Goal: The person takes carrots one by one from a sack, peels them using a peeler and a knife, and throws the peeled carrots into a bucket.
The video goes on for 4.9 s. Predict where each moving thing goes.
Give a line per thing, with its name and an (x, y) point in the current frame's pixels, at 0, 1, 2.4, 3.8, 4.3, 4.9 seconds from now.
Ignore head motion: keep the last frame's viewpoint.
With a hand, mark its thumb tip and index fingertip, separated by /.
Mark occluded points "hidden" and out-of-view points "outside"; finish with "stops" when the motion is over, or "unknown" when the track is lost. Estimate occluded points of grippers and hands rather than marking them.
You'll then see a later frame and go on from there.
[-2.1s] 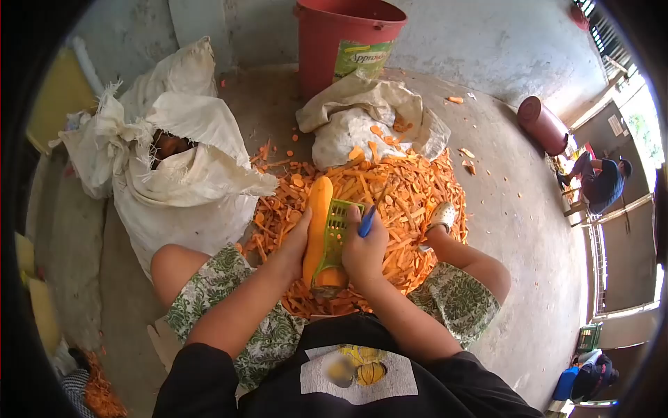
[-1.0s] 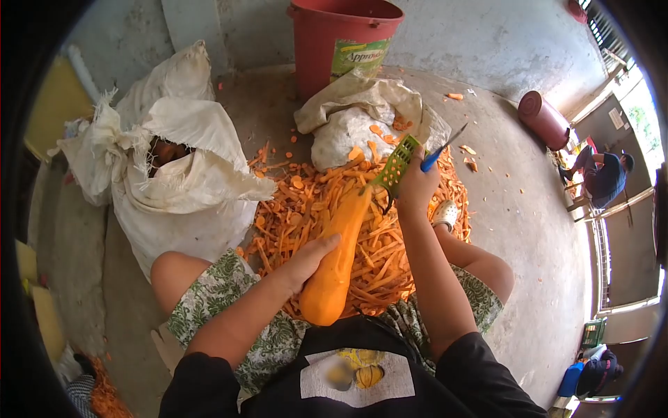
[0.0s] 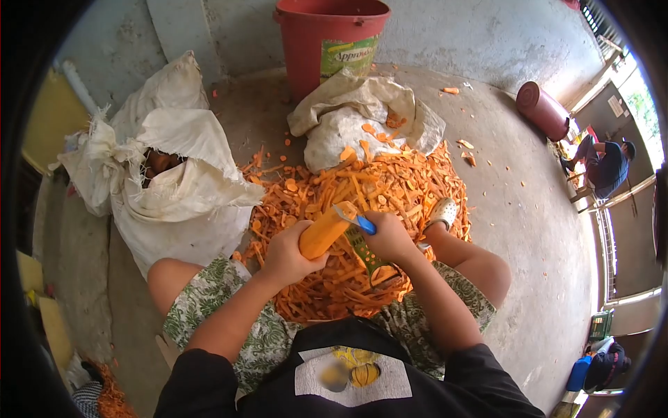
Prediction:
large thick carrot: (325, 231) (323, 233) (340, 238) (332, 225) (331, 223) (326, 238)
green grater-style peeler: (366, 253) (376, 228) (378, 251) (381, 257) stops
blue-handled knife: (358, 220) (370, 192) (370, 196) (364, 231) (365, 225) (365, 225)
left hand: (325, 253)/(316, 226) (326, 252)/(309, 231) (342, 272)/(343, 242) (327, 253)/(321, 215) (323, 251)/(316, 212) (323, 268)/(328, 230)
right hand: (362, 228)/(370, 231) (384, 208)/(390, 210) (362, 209)/(367, 216) (378, 237)/(380, 233) (373, 232)/(375, 232) (373, 231)/(379, 233)

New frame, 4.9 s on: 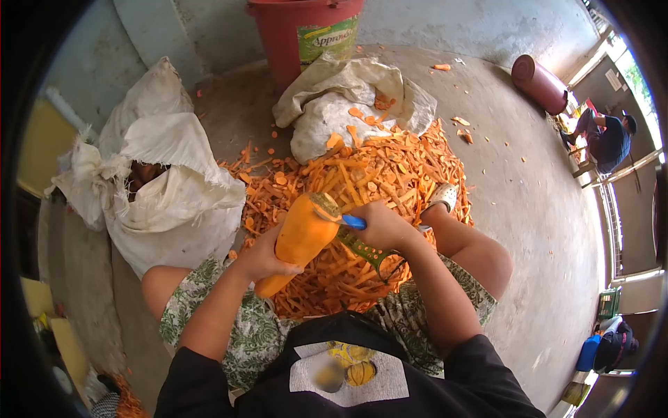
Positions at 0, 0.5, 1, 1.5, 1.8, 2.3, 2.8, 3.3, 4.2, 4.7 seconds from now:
large thick carrot: (303, 238) (303, 235) (305, 254) (306, 268) (310, 268) (311, 272) (338, 286) (298, 235) outside hidden
green grater-style peeler: (367, 252) (367, 247) (374, 259) (370, 269) (373, 269) (374, 268) (354, 233) (358, 228) (409, 201) (406, 204)
blue-handled knife: (344, 219) (344, 211) (348, 229) (351, 241) (353, 239) (353, 237) (351, 203) (365, 196) (433, 161) (431, 166)
left hand: (301, 271)/(305, 229) (312, 272)/(312, 232) (297, 291)/(315, 254) (283, 299)/(315, 296) (304, 307)/(318, 282) (302, 313)/(322, 275) (322, 308)/(343, 261) (293, 262)/(283, 207) unknown
right hand: (354, 226)/(362, 227) (355, 222)/(361, 222) (361, 236)/(363, 231) (354, 249)/(358, 246) (360, 245)/(356, 239) (346, 247)/(348, 238) (348, 214)/(357, 225) (353, 199)/(369, 212) (417, 166)/(422, 185) (411, 170)/(416, 188)

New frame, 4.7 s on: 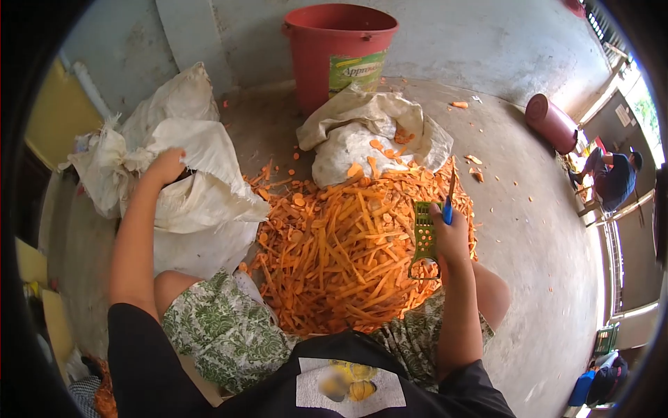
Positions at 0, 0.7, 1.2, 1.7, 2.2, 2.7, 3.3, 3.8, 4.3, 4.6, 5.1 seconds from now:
long slender carrot: hidden hidden hidden hidden (190, 139) (331, 244) (346, 280) (357, 283) (344, 287) (348, 274) (354, 283)
green grater-style peeler: (424, 236) (399, 238) (395, 233) (397, 234) (392, 236) (376, 232) (352, 252) (418, 210) (360, 237) (412, 213) (419, 210)
blue-handled knife: (449, 204) (416, 204) (413, 200) (415, 200) (408, 200) (419, 206) (390, 219) (447, 203) (388, 219) (449, 202) (448, 202)
left hand: (181, 165)/(183, 156) (191, 219)/(193, 217) (184, 201)/(179, 199) (187, 195)/(177, 189) (169, 176)/(198, 158) (326, 227)/(345, 235) (343, 242)/(361, 248) (350, 265)/(363, 283) (350, 256)/(363, 270) (345, 253)/(358, 272) (349, 264)/(359, 285)
right hand: (432, 206)/(433, 222) (402, 209)/(407, 224) (398, 206)/(406, 221) (401, 207)/(407, 221) (395, 208)/(400, 222) (396, 207)/(384, 218) (370, 221)/(365, 237) (441, 194)/(433, 203) (377, 217)/(377, 228) (435, 195)/(422, 207) (442, 196)/(436, 206)

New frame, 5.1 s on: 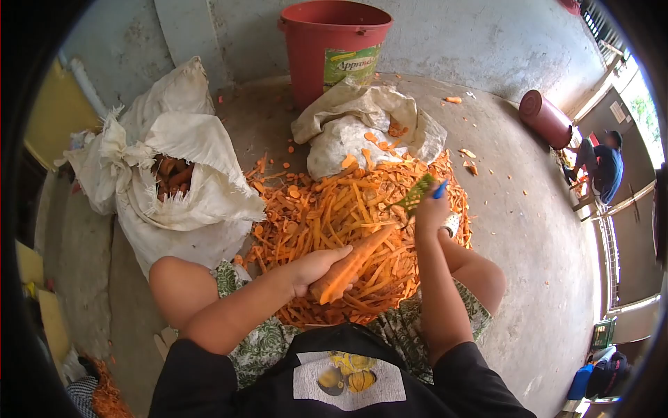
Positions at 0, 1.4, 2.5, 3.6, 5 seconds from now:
long slender carrot: (351, 265) (351, 270) (330, 265) (333, 268) (336, 256)
green grater-style peeler: (413, 195) (401, 198) (347, 227) (356, 214) (396, 195)
blue-handled knife: (443, 187) (428, 185) (387, 203) (387, 199) (436, 181)
left hand: (346, 246)/(356, 268) (347, 249)/(358, 271) (337, 229)/(352, 246) (337, 239)/(350, 257) (340, 235)/(355, 254)
right hand: (436, 181)/(430, 191) (421, 182)/(416, 191) (367, 198)/(360, 213) (375, 192)/(372, 204) (419, 177)/(409, 190)

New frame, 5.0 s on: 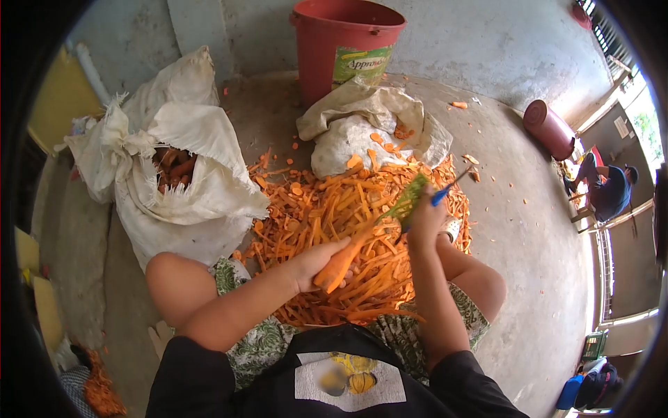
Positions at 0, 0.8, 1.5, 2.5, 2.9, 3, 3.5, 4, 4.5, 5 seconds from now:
long slender carrot: (342, 260) (341, 252) (340, 237) (352, 226) (361, 226) (357, 224) (336, 211) (339, 220) (329, 262) outside
green grater-style peeler: (405, 202) (382, 214) (394, 228) (350, 256) (357, 259) (360, 264) (368, 254) (367, 255) (399, 234) (404, 230)
blue-handled knife: (446, 190) (424, 196) (408, 200) (360, 202) (341, 204) (340, 203) (357, 216) (364, 223) (407, 203) (412, 193)
left hand: (348, 239)/(361, 259) (343, 234)/(356, 249) (349, 243)/(346, 241) (336, 233)/(338, 220) (364, 246)/(357, 220) (360, 245)/(355, 222) (335, 229)/(331, 206) (333, 236)/(331, 219) (326, 267)/(324, 249) outside
right hand: (429, 184)/(418, 197) (404, 191)/(394, 203) (396, 198)/(392, 206) (342, 225)/(337, 220) (353, 221)/(361, 217) (356, 227)/(363, 223) (363, 226)/(372, 230) (367, 230)/(371, 232) (403, 215)/(410, 223) (410, 204)/(413, 215)

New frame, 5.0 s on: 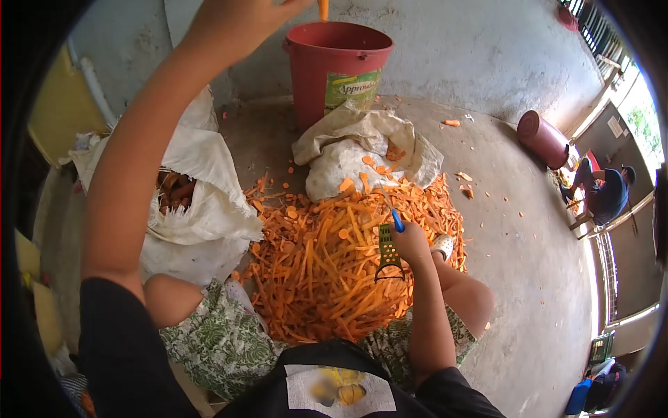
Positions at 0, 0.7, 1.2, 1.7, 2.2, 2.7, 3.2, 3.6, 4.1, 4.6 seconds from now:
short stubby carrot: hidden hidden hidden hidden (188, 169) (289, 225) (310, 255) (323, 282) (325, 279) (326, 284)
green grater-style peeler: (388, 250) (382, 251) (378, 249) (365, 237) (367, 236) (357, 247) (358, 240) (331, 256) (353, 236) (366, 233)
blue-handled knife: (395, 214) (388, 218) (383, 219) (372, 213) (375, 210) (385, 213) (400, 214) (361, 227) (391, 218) (406, 218)
left hand: (305, 6)/outside (117, 239)/(115, 235) (188, 195)/(185, 195) (192, 190)/(189, 187) (185, 166)/(182, 168) (271, 222)/(302, 214) (297, 232)/(322, 247) (312, 251)/(334, 260) (321, 255)/(340, 268) (325, 257)/(344, 272)
right hand: (392, 225)/(396, 235) (385, 226)/(390, 233) (380, 226)/(386, 234) (367, 218)/(375, 224) (369, 216)/(376, 223) (365, 217)/(368, 235) (376, 214)/(372, 234) (343, 229)/(343, 244) (372, 213)/(364, 229) (388, 214)/(376, 222)

